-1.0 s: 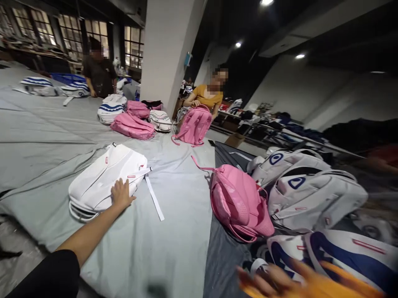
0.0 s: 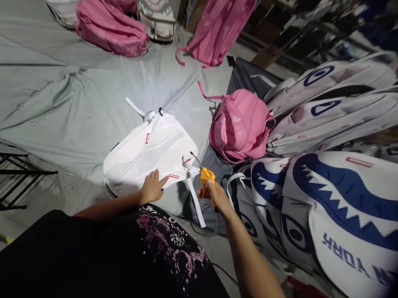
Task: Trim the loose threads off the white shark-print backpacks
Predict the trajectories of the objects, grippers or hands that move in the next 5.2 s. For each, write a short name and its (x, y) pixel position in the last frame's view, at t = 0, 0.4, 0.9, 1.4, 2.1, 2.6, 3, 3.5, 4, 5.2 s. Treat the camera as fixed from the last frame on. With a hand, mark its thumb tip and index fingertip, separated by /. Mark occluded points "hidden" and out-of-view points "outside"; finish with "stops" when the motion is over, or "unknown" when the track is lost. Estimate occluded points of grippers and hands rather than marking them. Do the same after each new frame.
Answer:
white shark-print backpack: (151, 155) (168, 168) (163, 181) (162, 181) (160, 182) (171, 176) (183, 172) (184, 182) hidden (160, 170)
orange-handled thread trimming tool: (206, 178) (208, 181) (202, 170) (179, 168) (203, 163) (228, 201) (227, 185) (199, 223) (171, 218) (177, 214)
left hand: (160, 189)/(166, 173) (137, 166)/(133, 153) (131, 167)/(136, 178) unknown
right hand: (205, 179)/(200, 182) (205, 180)/(203, 185) (197, 170)/(200, 180) (172, 177)/(179, 182) (189, 172)/(197, 177) (226, 206)/(235, 220) (222, 188)/(223, 193) (197, 224)/(197, 226) (169, 222)/(171, 221) (173, 214)/(173, 214)

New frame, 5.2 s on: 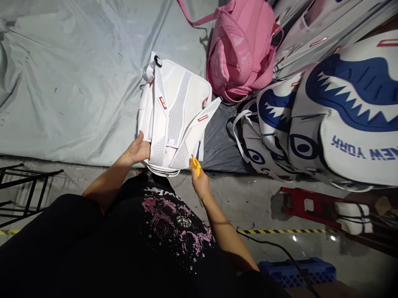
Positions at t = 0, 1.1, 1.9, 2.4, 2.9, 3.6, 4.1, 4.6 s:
white shark-print backpack: (175, 116) (174, 115) (177, 125) (179, 131) (166, 132) (184, 128) (194, 134) (184, 122)
orange-handled thread trimming tool: (195, 166) (193, 177) (184, 196) (194, 188) (205, 178) (214, 184) (206, 171) (198, 158)
right hand: (191, 167)/(191, 167) (192, 181)/(191, 179) (181, 200)/(178, 195) unknown

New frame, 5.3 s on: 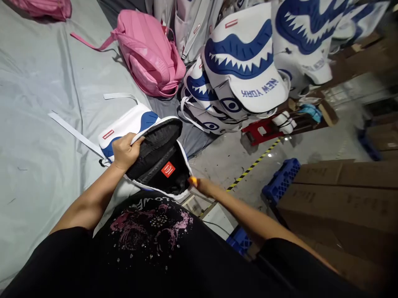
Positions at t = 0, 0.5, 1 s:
white shark-print backpack: (148, 151) (163, 139) (157, 133)
orange-handled thread trimming tool: (193, 181) (174, 158) (192, 152)
left hand: (144, 137)/(141, 141) (154, 130)/(148, 135) (156, 129)/(150, 133)
right hand: (188, 181)/(194, 186) (170, 163)/(171, 159) (190, 159)/(193, 157)

